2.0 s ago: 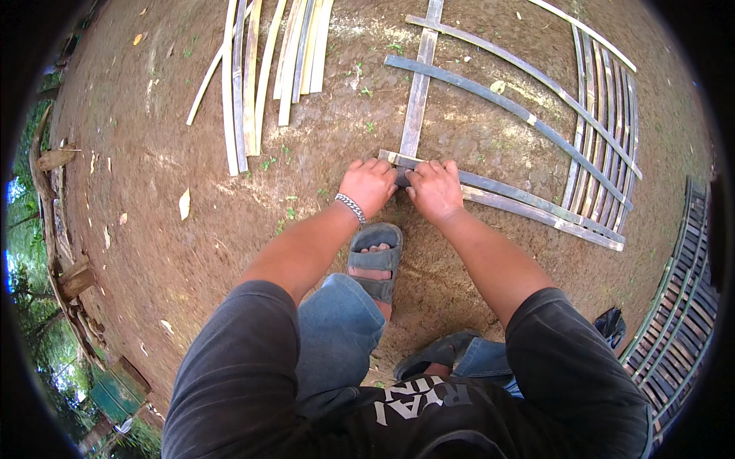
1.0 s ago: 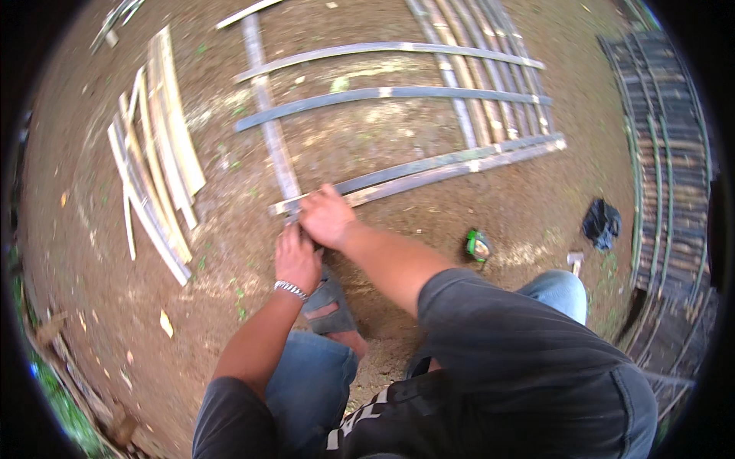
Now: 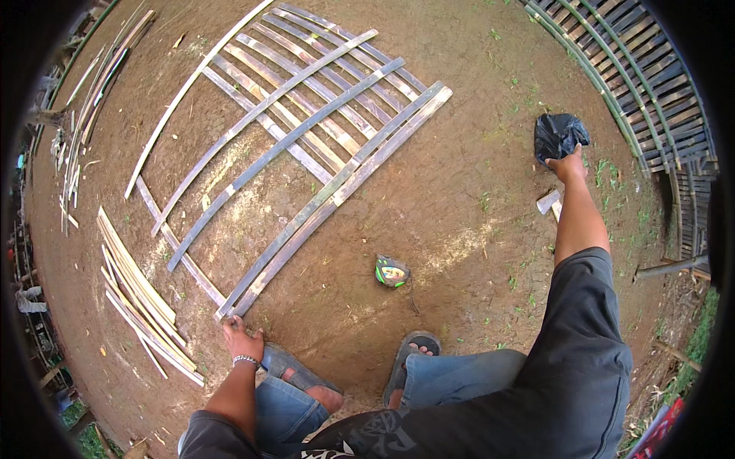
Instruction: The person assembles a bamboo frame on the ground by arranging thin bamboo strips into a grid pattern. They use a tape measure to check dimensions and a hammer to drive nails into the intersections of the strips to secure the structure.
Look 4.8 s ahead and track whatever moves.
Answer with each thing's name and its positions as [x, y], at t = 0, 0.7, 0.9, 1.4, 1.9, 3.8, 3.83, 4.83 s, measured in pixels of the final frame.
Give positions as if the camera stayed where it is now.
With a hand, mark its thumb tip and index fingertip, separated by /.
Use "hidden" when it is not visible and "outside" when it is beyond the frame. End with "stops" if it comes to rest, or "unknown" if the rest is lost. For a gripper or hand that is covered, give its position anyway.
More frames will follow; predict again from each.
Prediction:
black plastic bag of nails: [559, 135] [506, 163] [442, 183] [448, 189] stops
wooden-handled hatchet hammer: [554, 207] [554, 207] [554, 207] [554, 207] [555, 211] [481, 155] [475, 152] [264, 322]
left hand: [260, 334]/[236, 318] [259, 334]/[236, 317] [259, 332]/[236, 315] [257, 334]/[235, 315] [255, 336]/[232, 318] [273, 321]/[245, 313] [274, 320]/[246, 313] [248, 315]/[247, 309]
right hand: [551, 162]/[569, 146] [477, 163]/[481, 163] [431, 198]/[429, 192] [534, 178]/[529, 183] [556, 223]/[563, 212] [484, 165]/[487, 157] [479, 162]/[484, 154] [244, 308]/[245, 308]

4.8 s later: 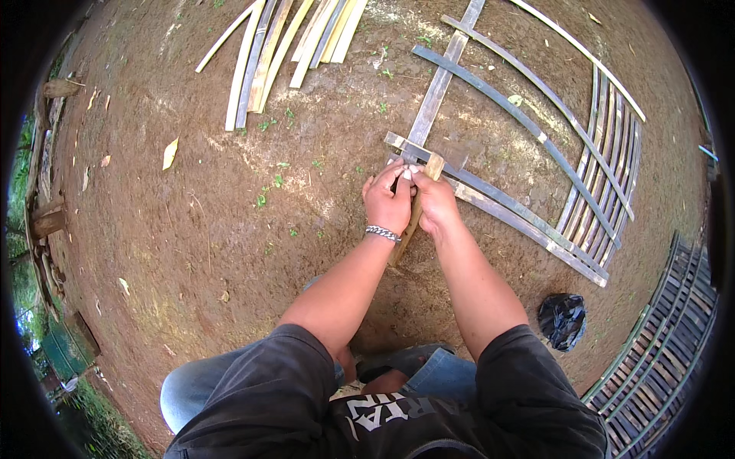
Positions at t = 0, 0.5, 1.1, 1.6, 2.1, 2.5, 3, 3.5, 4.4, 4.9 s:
wooden-handled hatchet hammer: [418, 207] [435, 214] [444, 212] [451, 210] [445, 213] [416, 201] [404, 190] [401, 187] [408, 197] [431, 178]
left hand: [405, 176]/[408, 170] [403, 171]/[403, 167] [407, 171]/[403, 165] [408, 171]/[405, 165] [408, 172]/[406, 166] [409, 173]/[405, 166] [409, 174]/[407, 167] [410, 174]/[406, 166] [411, 174]/[409, 166] [397, 167]/[396, 160]
right hand: [412, 168]/[409, 168] [428, 179]/[427, 179] unknown

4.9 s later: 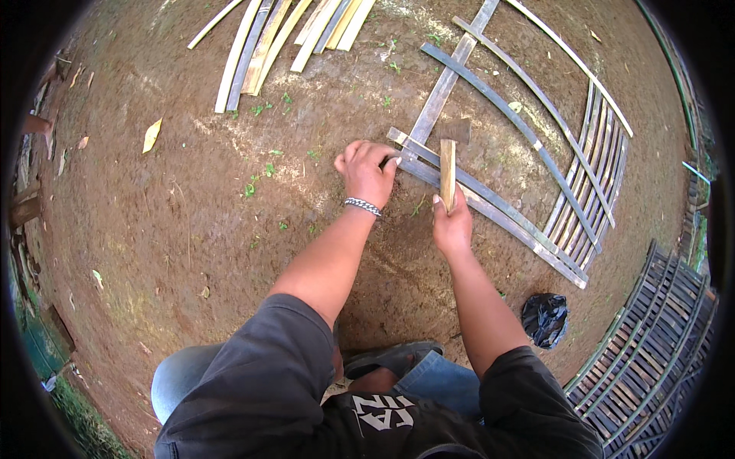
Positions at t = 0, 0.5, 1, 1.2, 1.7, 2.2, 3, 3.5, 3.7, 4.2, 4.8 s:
wooden-handled hatchet hammer: [448, 178] [435, 202] [442, 201] [455, 200] [481, 156] [466, 157] [463, 151] [457, 149] [457, 149] [458, 141] [457, 137]
left hand: [393, 163]/[393, 156] [395, 162]/[385, 156] [396, 160]/[386, 154] [396, 161]/[387, 155] [393, 160]/[390, 153] [391, 158]/[397, 157] [404, 165]/[412, 160] [406, 160]/[403, 161] [405, 154]/[402, 156] [411, 147]/[402, 147] [407, 152]/[397, 149]
right hand: [436, 198]/[451, 179] [432, 229]/[445, 201] [444, 230]/[455, 195] [449, 237]/[462, 206] [462, 184]/[483, 166] [454, 183]/[473, 164] [452, 180]/[469, 162] [450, 181]/[464, 162] [449, 180]/[463, 161] [449, 177]/[461, 159] [461, 166]/[445, 164]

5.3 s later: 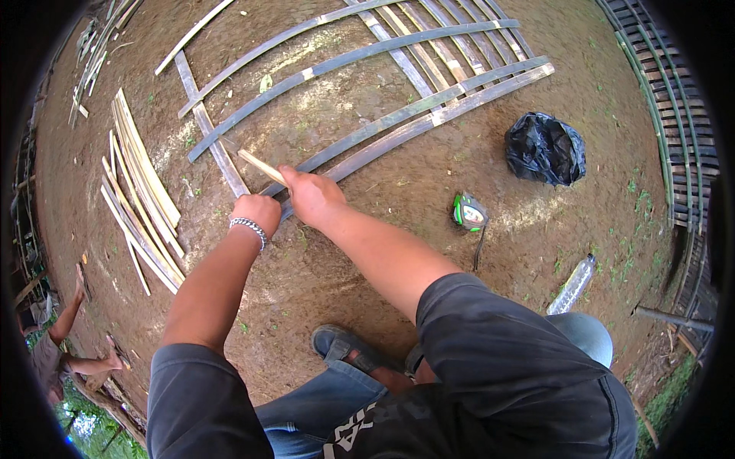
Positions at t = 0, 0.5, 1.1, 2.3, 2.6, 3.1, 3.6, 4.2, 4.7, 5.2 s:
wooden-handled hatchet hammer: [263, 168] [270, 165] [270, 165] [281, 163] [284, 161] [286, 158] [285, 159] [285, 159] [300, 211] [311, 220]
left hand: [268, 214]/[264, 218] [255, 221]/[251, 220] [256, 225]/[264, 216] [257, 239]/[254, 232] [262, 242]/[260, 236] [258, 239]/[255, 237] [269, 224]/[265, 224] [268, 228]/[266, 225] [273, 224]/[270, 222] [275, 223]/[271, 223]
right hand: [298, 185]/[285, 170] [298, 185]/[289, 170] [298, 191]/[291, 166] [303, 187]/[298, 162] [303, 185]/[299, 160] [304, 184]/[299, 158] [304, 184]/[299, 159] [302, 185]/[299, 157] [322, 227]/[307, 205] [334, 239]/[313, 217]

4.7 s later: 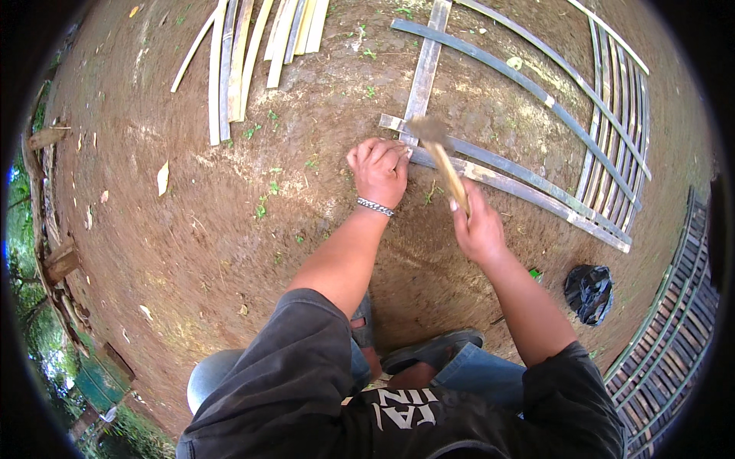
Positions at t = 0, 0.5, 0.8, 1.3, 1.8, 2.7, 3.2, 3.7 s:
wooden-handled hatchet hammer: [448, 174] [452, 192] [451, 194] [459, 190] [450, 190] [465, 150] [452, 192] [454, 187]
right hand: [454, 206]/[459, 177] [455, 224]/[459, 193] [456, 225]/[458, 195] [458, 222]/[463, 191] [461, 223]/[463, 191] [455, 179]/[469, 157] [451, 222]/[462, 198] [455, 220]/[464, 186]

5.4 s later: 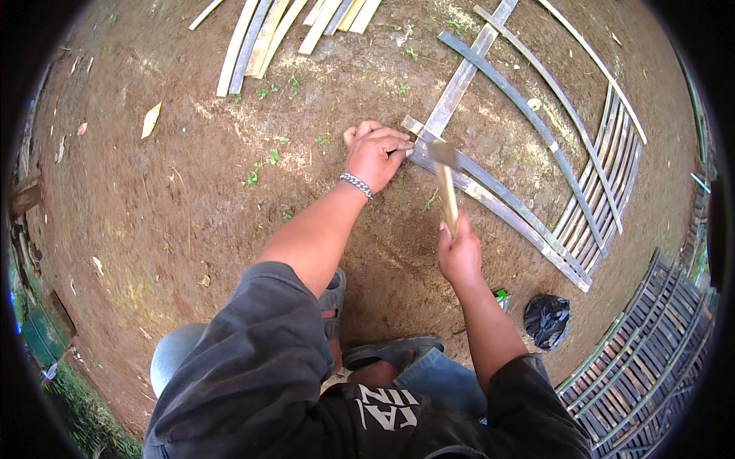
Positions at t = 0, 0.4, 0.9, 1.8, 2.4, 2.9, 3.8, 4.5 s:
wooden-handled hatchet hammer: [448, 197] [443, 195] [491, 252] [447, 272] [452, 286] stops
green tape measure: [502, 299] [502, 299] [502, 299] [502, 299] [496, 302] [477, 268] [399, 250] [372, 243]
dark gray-green bamboo strip: [509, 199] [509, 199] [518, 206] [518, 215] stops
left hand: [408, 151]/[409, 146] [407, 152]/[409, 147] [401, 152]/[410, 130] [394, 151]/[405, 134] [389, 153]/[399, 131] [446, 281]/[477, 230] [398, 262]/[401, 239] [382, 266]/[385, 239]
right hand: [447, 228]/[460, 208] [448, 233]/[458, 210] [469, 269]/[484, 254] [433, 303]/[451, 281] [477, 304]/[507, 295] [457, 268]/[479, 250] [470, 263]/[462, 255] [514, 268]/[508, 266]

